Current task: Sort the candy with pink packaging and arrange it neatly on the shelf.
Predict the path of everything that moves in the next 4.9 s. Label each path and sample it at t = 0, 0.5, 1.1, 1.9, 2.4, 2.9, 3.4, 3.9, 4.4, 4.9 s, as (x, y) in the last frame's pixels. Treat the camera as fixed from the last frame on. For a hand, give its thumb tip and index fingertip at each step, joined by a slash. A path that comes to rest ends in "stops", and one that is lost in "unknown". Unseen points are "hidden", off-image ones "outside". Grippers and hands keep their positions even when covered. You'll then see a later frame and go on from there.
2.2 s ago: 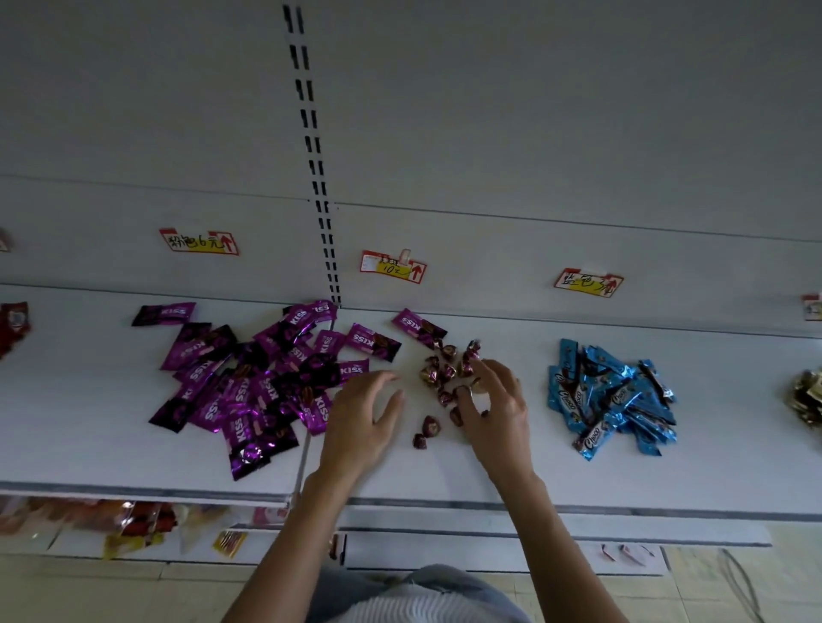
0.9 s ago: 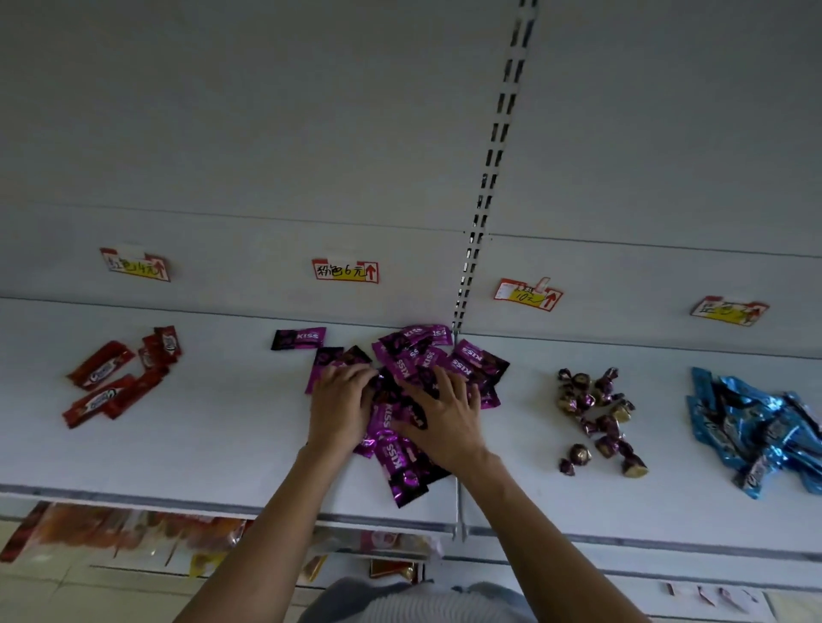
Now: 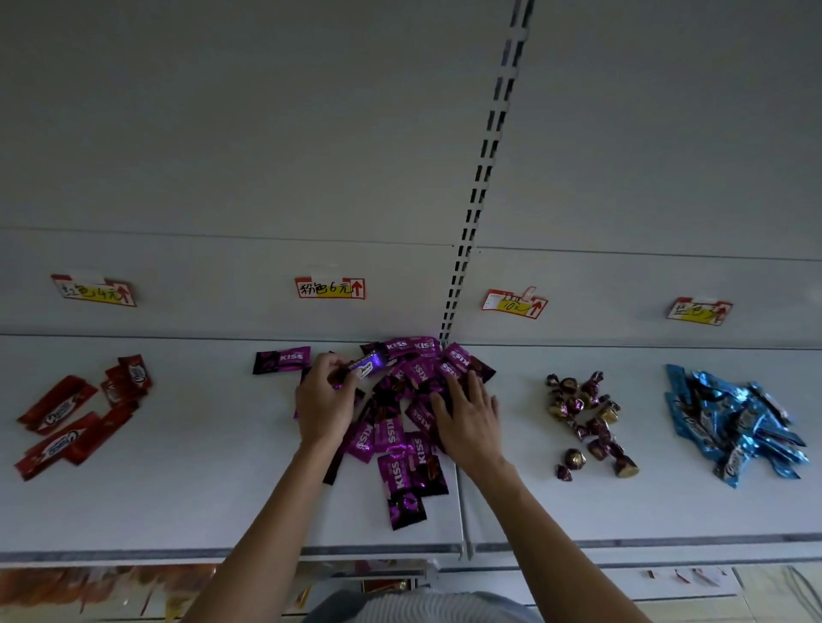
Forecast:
purple Choco candy packet: (365, 366) (322, 413) (370, 429) outside outside outside outside hidden hidden hidden
pile of pink Kiss candy packets: (406, 405) (387, 402) stops
left hand: (357, 369)/(350, 363) (316, 419)/(313, 412) (355, 457)/(358, 452) outside unknown
right hand: (433, 390)/(449, 365) (377, 499)/(410, 403) (362, 437)/(370, 454) outside outside outside outside outside outside outside

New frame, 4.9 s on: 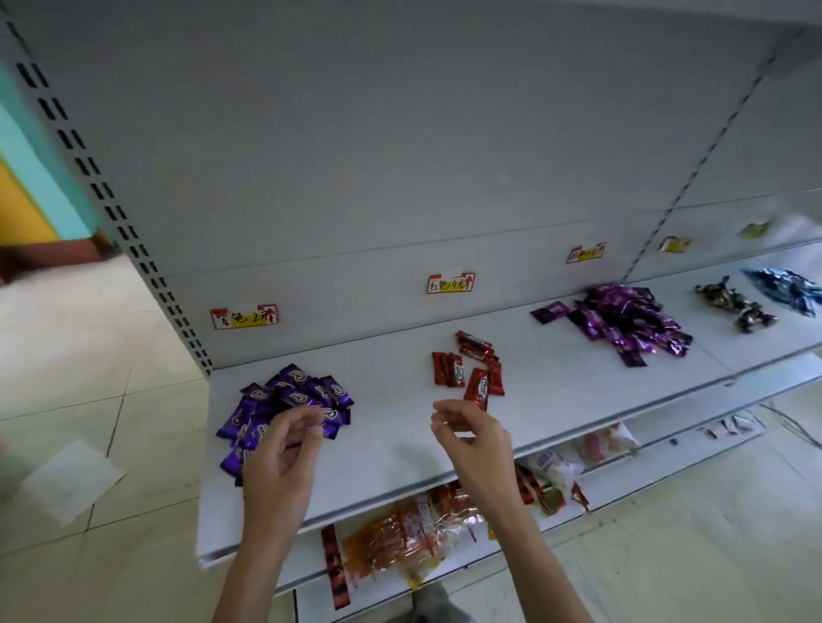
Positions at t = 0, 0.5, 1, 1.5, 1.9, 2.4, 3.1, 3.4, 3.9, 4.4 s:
purple Choco candy packet: hidden hidden hidden (245, 467) (258, 446) (239, 383) (243, 376) (248, 373) (249, 380) (233, 378)
purple Choco candy packet: hidden hidden hidden (293, 443) (297, 394) (267, 385) (274, 362) (292, 375) (285, 372) (264, 365)
left hand: (321, 428)/(325, 412) (241, 462)/(241, 438) (249, 481)/(239, 454) (261, 458)/(252, 460) (259, 450)/(259, 439) (237, 383)/(236, 381) (230, 379)/(229, 368) (236, 379)/(242, 369) (238, 388)/(252, 367) (240, 387)/(252, 357)
right hand: (436, 420)/(432, 404) (341, 417)/(341, 393) (275, 465)/(292, 428) (303, 440)/(306, 433) (305, 389)/(310, 388) (260, 390)/(254, 370) (281, 356)/(270, 351) (304, 371)/(290, 368) (297, 370)/(293, 370) (272, 359)/(258, 358)

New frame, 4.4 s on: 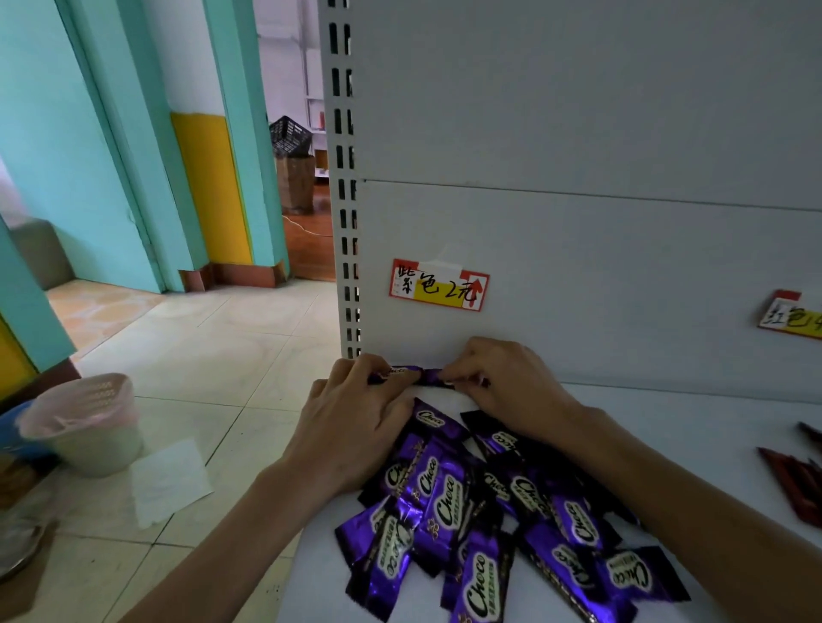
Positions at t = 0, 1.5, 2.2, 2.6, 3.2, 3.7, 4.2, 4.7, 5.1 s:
purple Choco candy packet: (438, 376) (454, 378) stops
purple Choco candy packet: hidden (540, 411) (526, 387) (531, 391) hidden hidden hidden hidden hidden
purple Choco candy packet: hidden (449, 429) (435, 403) (401, 405) (395, 399) (389, 394) (393, 395) (389, 398) (385, 400)
left hand: (409, 389)/(423, 358) (445, 417)/(450, 400) (429, 403)/(419, 387) (401, 410)/(388, 389) (384, 407)/(384, 387) (380, 387)/(380, 375) (387, 394)/(393, 373) (427, 418)/(428, 409) (446, 444)/(437, 438)
right hand: (450, 371)/(428, 365) (536, 405)/(523, 381) (531, 372)/(516, 375) (503, 375)/(492, 377) (468, 425)/(470, 421) (456, 409)/(453, 403) (489, 415)/(487, 417) (480, 428)/(505, 422) (453, 406)/(450, 406)

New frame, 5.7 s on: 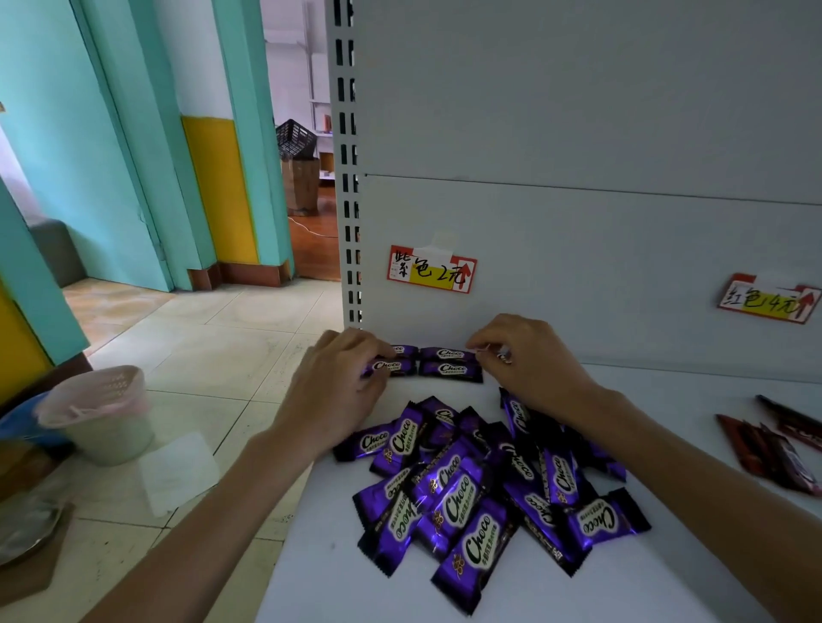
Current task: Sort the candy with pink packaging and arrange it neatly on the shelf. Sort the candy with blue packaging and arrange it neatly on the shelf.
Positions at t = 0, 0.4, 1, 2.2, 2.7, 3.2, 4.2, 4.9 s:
purple Choco candy packet: hidden hidden (518, 411) (515, 396) (511, 386) (515, 376) (500, 372) (499, 372)
left hand: (386, 361)/(393, 346) (395, 355)/(404, 349) (439, 378)/(440, 373) (396, 374)/(404, 360) (379, 383)/(394, 375) (387, 378)/(398, 365) (443, 362)/(461, 346) (447, 362)/(456, 349)
right hand: (479, 347)/(463, 344) (460, 365)/(447, 359) (499, 365)/(495, 364) (527, 376)/(538, 378) (519, 384)/(518, 385) (488, 377)/(487, 372) (503, 368)/(498, 358) (507, 375)/(496, 369)

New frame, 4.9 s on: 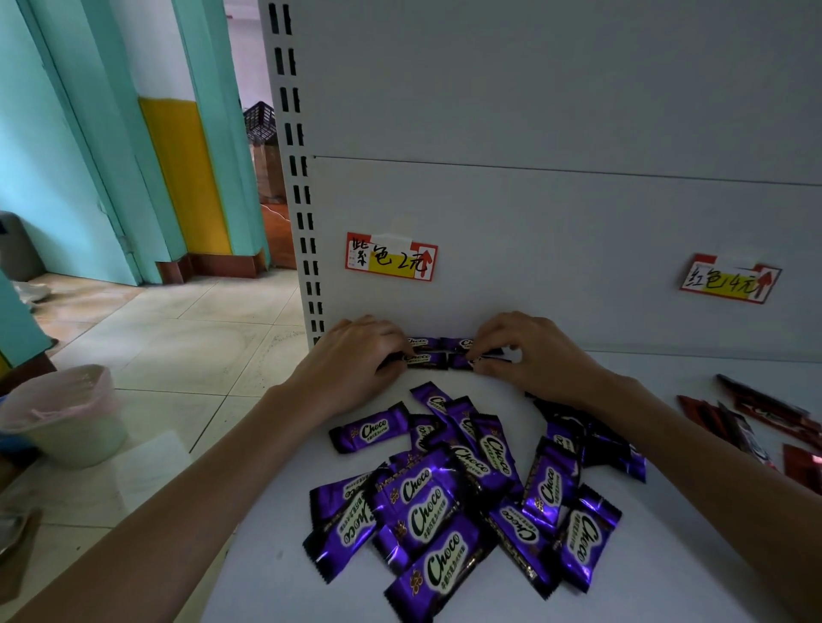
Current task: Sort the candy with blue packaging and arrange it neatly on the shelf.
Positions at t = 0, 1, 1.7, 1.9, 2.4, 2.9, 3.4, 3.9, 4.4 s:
purple Choco candy packet: (370, 428) (392, 417) (381, 369) (395, 359) (398, 394) (412, 364) (419, 381) (424, 374) (427, 373)
purple Choco candy packet: (434, 401) (439, 403) (465, 373) (466, 347) (485, 380) (493, 379) (486, 383) stops
left hand: (411, 352)/(420, 339) (407, 417)/(410, 393) (379, 348)/(411, 317) (386, 347)/(422, 329) (411, 390)/(421, 360) (421, 360)/(420, 342) (428, 386)/(425, 361) (421, 375)/(423, 361) (415, 367)/(424, 360)
right hand: (472, 363)/(462, 358) (441, 415)/(441, 395) (474, 390)/(459, 372) (479, 366)/(468, 352) (493, 388)/(482, 368) (498, 390)/(488, 365) (493, 384)/(483, 370) (491, 390)/(484, 373) (490, 369)/(486, 368)

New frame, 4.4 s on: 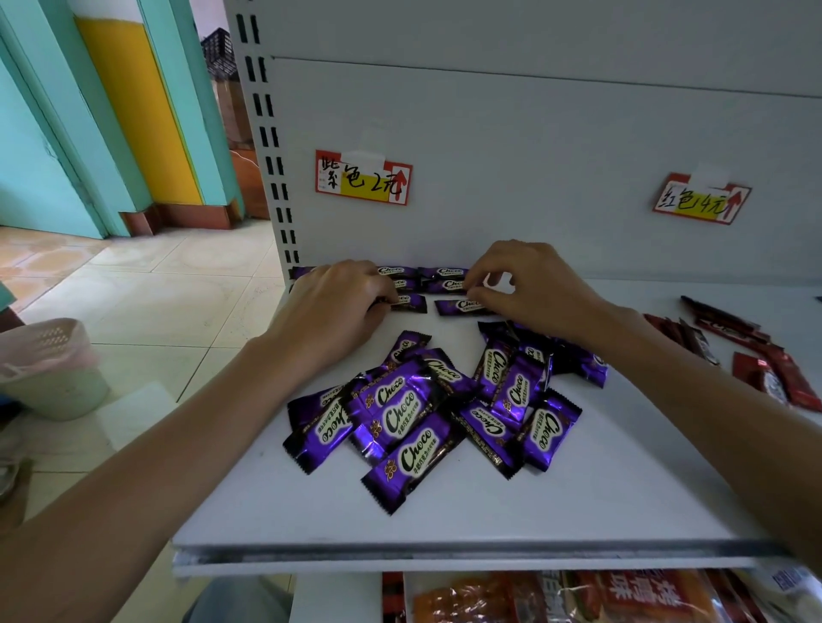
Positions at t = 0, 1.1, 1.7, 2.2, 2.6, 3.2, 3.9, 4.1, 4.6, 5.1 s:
purple Choco candy packet: hidden hidden (417, 372) (468, 362) (371, 327) (339, 342) (332, 324) (331, 319) (298, 321) (298, 321)
purple Choco candy packet: hidden hidden (472, 373) (536, 343) (507, 324) (414, 338) (384, 325) (381, 317) (414, 318) hidden
purple Choco candy packet: hidden hidden hidden hidden hidden hidden hidden hidden (499, 326) (518, 325)
left hand: (390, 290)/(401, 286) (397, 351)/(390, 335) (449, 376)/(439, 342) (469, 372)/(479, 337) (369, 322)/(402, 277) (332, 349)/(337, 323) (326, 329)/(331, 323) (327, 322)/(332, 318) (423, 349)/(418, 331) (440, 352)/(454, 347)
right hand: (466, 292)/(462, 292) (405, 349)/(386, 319) (452, 383)/(428, 332) (517, 360)/(509, 327) (503, 326)/(492, 303) (413, 302)/(395, 294) (388, 324)/(385, 324) (385, 318)/(383, 320) (473, 302)/(454, 306) (511, 337)/(501, 319)

